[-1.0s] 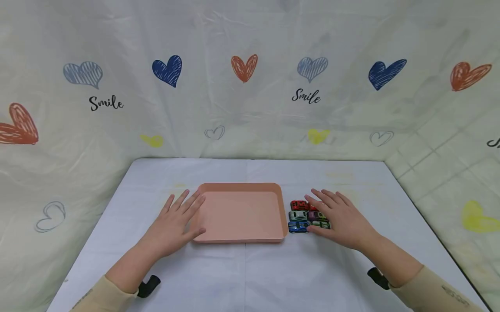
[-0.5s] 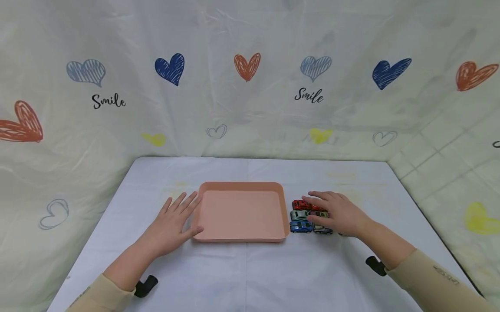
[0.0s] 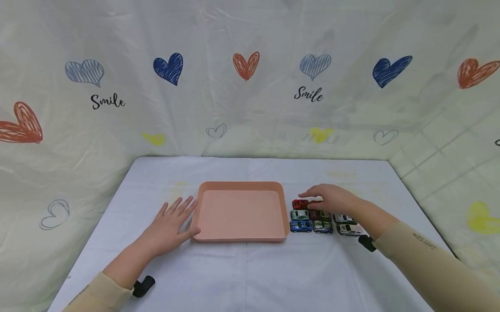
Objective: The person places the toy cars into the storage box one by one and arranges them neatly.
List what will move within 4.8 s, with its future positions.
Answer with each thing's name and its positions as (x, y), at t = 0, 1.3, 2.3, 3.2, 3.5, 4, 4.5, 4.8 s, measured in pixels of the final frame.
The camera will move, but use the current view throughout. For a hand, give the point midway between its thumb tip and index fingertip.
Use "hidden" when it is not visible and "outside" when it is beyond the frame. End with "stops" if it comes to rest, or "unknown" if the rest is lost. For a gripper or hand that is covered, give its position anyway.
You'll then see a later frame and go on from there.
red toy car with black windows: (300, 205) (299, 203) (291, 192) (240, 199) (232, 207) (222, 218) (216, 221) (216, 222)
right hand: (310, 203) (305, 203) (296, 192) (244, 199) (235, 206) (225, 218) (219, 222) (219, 223)

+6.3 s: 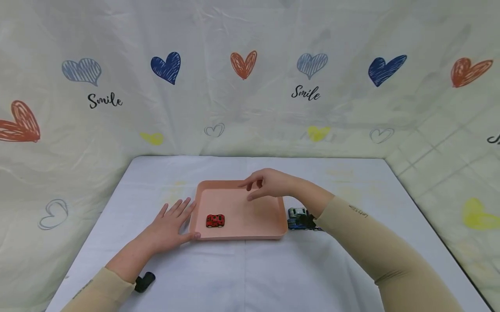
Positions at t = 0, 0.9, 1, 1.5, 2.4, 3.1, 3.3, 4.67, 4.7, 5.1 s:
mint green toy car: (297, 212) (297, 212) (297, 212) (296, 212) (295, 211) (296, 204) (296, 200) (246, 195) (245, 195) (234, 198)
right hand: (249, 194) (302, 206) (302, 207) (304, 213) (301, 212) (302, 204) (301, 200) (251, 195) (250, 195) (238, 198)

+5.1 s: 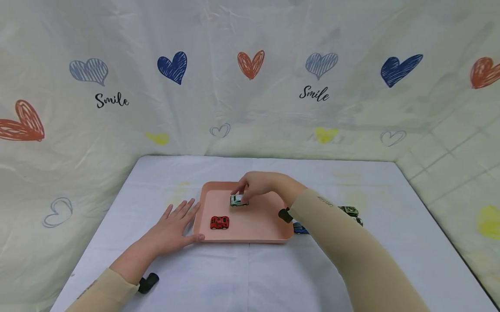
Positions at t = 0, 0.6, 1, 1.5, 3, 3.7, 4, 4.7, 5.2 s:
mint green toy car: (239, 200) (225, 207) stops
right hand: (243, 200) (229, 205) (226, 206) (225, 206) (247, 190) (282, 199) (300, 210) (308, 225) (308, 228)

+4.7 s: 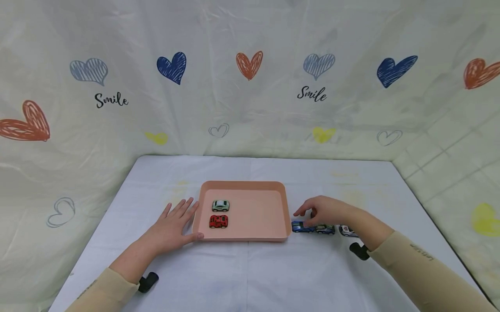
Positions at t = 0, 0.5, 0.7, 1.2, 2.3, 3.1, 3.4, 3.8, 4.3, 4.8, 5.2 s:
blue toy car: (302, 227) (301, 226) (301, 226) (302, 220) (284, 196) (239, 189) (230, 189) (225, 192) stops
right hand: (306, 223) (306, 227) (306, 228) (307, 221) (289, 197) (244, 189) (234, 190) (229, 192) stops

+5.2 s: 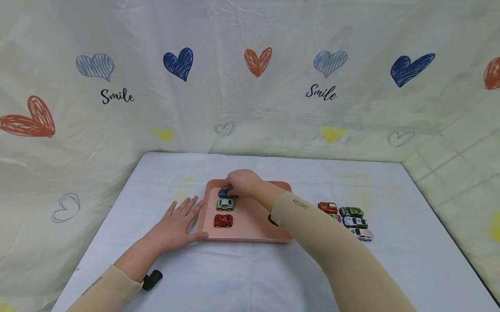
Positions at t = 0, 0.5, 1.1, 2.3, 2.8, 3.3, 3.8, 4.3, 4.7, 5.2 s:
orange-red toy car with white patch: (327, 207) (327, 207) (327, 207) (327, 207) (328, 207) (328, 206) (328, 201) (319, 196) (303, 196) (268, 198)
right hand: (232, 192) (234, 187) (270, 181) (331, 205) (332, 207) (332, 206) (332, 201) (323, 195) (307, 194) (272, 198)

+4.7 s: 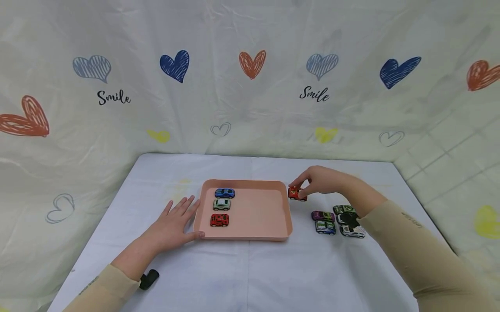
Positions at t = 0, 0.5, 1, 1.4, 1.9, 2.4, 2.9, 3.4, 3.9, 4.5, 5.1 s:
orange-red toy car with white patch: (297, 194) (263, 197) (244, 207) (243, 217) stops
right hand: (301, 193) (267, 197) (246, 207) (245, 218) (244, 219) (247, 211) (267, 201) (305, 205) (325, 210) (327, 215) (326, 216)

